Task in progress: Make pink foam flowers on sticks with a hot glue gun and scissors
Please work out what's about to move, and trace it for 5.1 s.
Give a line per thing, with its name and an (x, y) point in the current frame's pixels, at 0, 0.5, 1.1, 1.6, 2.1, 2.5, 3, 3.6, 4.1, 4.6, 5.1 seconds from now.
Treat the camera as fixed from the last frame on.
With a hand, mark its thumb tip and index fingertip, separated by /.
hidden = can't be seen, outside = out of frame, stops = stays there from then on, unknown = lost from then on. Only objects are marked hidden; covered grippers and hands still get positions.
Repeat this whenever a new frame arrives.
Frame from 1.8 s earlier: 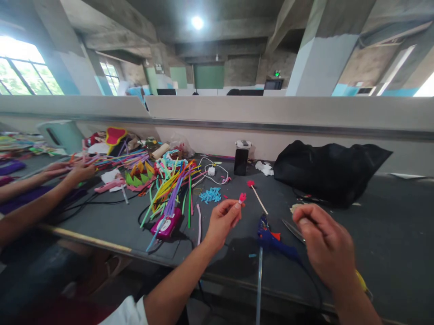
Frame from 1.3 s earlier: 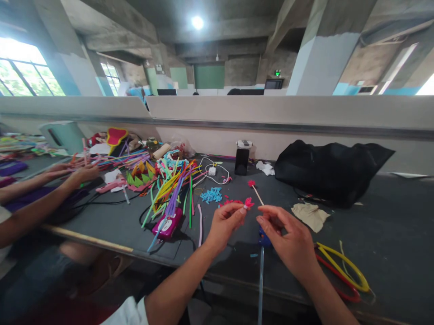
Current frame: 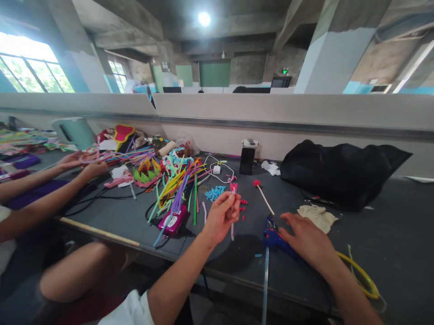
pink flower on a pale pink stem: (233, 191) (236, 192) (235, 192) (239, 193) (242, 196) (244, 197) (245, 197) (245, 197) (243, 196) (243, 197) (239, 200)
blue hot glue gun: (271, 236) (271, 236) (272, 235) (302, 214) (277, 223) (280, 223) (280, 223) (282, 223) (298, 230) (303, 229) (289, 216)
left hand: (237, 196)/(238, 200) (237, 196)/(240, 200) (237, 195)/(240, 197) (240, 197)/(244, 200) (242, 199)/(246, 204) (245, 201)/(248, 206) (245, 201)/(249, 207) (245, 201)/(249, 207) (243, 200)/(247, 205) (243, 200)/(246, 207) (239, 200)/(240, 209)
right hand: (282, 227)/(280, 220) (282, 239)/(276, 229) (281, 242)/(275, 235) (287, 225)/(279, 217) (268, 237)/(263, 233) (266, 236)/(264, 237) (268, 235)/(267, 236) (267, 233)/(269, 238) (282, 242)/(270, 228) (279, 235)/(289, 224) (282, 222)/(288, 216)

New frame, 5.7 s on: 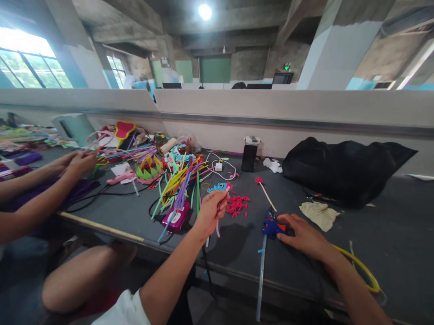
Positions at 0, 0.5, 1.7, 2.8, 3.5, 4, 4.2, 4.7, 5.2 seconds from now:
pink flower on a pale pink stem: (227, 190) (237, 193) (247, 197) (262, 202) (264, 205) (263, 207) (262, 204) (253, 195) (231, 184)
small pink petal piece: hidden hidden (256, 208) (268, 203) (268, 204) (267, 205) hidden hidden hidden
left hand: (228, 192)/(229, 199) (238, 196)/(238, 204) (257, 203)/(251, 209) (262, 203)/(259, 211) (262, 206)/(260, 213) (261, 208)/(261, 213) (260, 205)/(259, 212) (252, 198)/(250, 205) (231, 187)/(231, 193)
right hand: (279, 232)/(276, 222) (247, 216)/(246, 218) (257, 210)/(257, 213) (274, 205)/(273, 207) (272, 206)/(271, 208) (271, 206)/(271, 209) (271, 204)/(271, 204) (277, 198)/(278, 205) (254, 206)/(259, 215)

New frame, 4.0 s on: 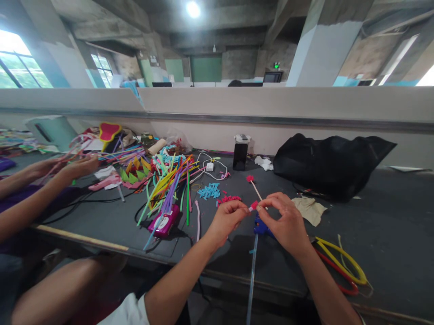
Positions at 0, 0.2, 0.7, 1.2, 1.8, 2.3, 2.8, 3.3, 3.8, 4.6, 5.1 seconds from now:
pink flower on a pale pink stem: (252, 208) (251, 205) (241, 197) (219, 185) (220, 188) (235, 194) (240, 201) (237, 200) (237, 200) (237, 200) (244, 199)
left hand: (250, 210)/(250, 215) (248, 206)/(248, 213) (240, 200)/(239, 207) (219, 189)/(219, 195) (219, 191)/(220, 197) (234, 196)/(236, 203) (250, 209)/(244, 212) (250, 209)/(244, 212) (248, 208)/(242, 213) (248, 207)/(241, 213) (245, 204)/(242, 210)
right hand: (260, 207)/(260, 210) (260, 205)/(260, 204) (265, 199)/(267, 205) (244, 207)/(249, 216) (233, 207)/(236, 201) (250, 203)/(248, 208) (248, 204)/(246, 206) (249, 205)/(246, 205) (248, 213)/(245, 211) (249, 210)/(248, 209) (260, 204)/(257, 204)

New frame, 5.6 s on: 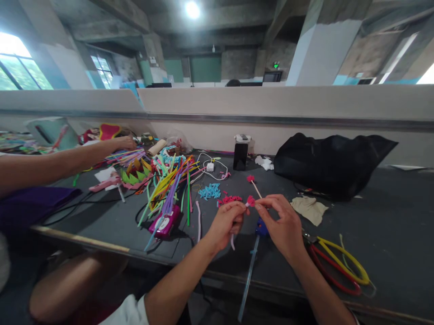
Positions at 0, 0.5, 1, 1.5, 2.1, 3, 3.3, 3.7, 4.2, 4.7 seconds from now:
pink flower on a pale pink stem: (249, 203) (251, 205) (251, 206) (245, 200) (249, 202) (244, 204) (238, 207) (245, 251) outside (257, 287)
left hand: (247, 206)/(247, 214) (250, 208)/(249, 216) (250, 209)/(249, 218) (244, 202)/(249, 211) (247, 205)/(249, 215) (246, 210)/(243, 211) (241, 211)/(239, 210) (254, 264)/(253, 255) outside (287, 322)/(274, 315)
right hand: (258, 205)/(257, 204) (259, 204)/(259, 206) (258, 205)/(259, 207) (271, 202)/(268, 193) (252, 207)/(249, 202) (309, 197)/(309, 219) (295, 208)/(291, 204) (325, 259)/(316, 267) outside (290, 315)/(274, 299)

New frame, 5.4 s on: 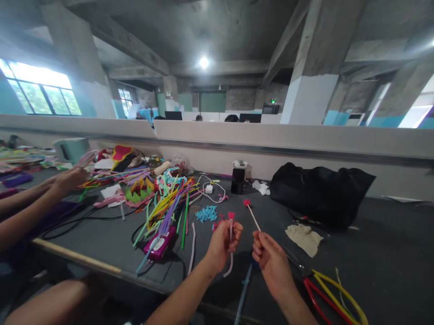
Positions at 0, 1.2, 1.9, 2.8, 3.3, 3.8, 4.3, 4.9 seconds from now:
pink flower on a pale pink stem: (231, 224) (241, 231) (241, 234) (274, 225) (273, 225) (269, 229) (266, 229) (252, 229)
right hand: (262, 234)/(255, 236) (240, 250)/(236, 249) (240, 252)/(239, 252) (271, 233)/(267, 232) (272, 233)/(267, 231) (266, 236)/(261, 235) (266, 239)/(261, 236) (255, 244)/(250, 243)

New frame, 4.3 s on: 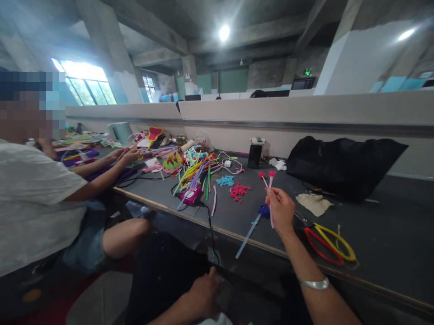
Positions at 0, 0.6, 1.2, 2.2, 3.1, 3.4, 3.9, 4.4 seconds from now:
pink flower on a pale pink stem: (271, 183) (259, 183) (248, 182) (244, 175) (249, 177) (249, 179) (248, 179) (251, 182)
scissors with red and yellow handles: (313, 229) (313, 229) (313, 229) (313, 229) (318, 208) (320, 199) (290, 211) (285, 216)
right hand: (269, 188)/(266, 190) (260, 192)/(257, 194) (248, 196)/(247, 201) (309, 203)/(310, 204) unknown

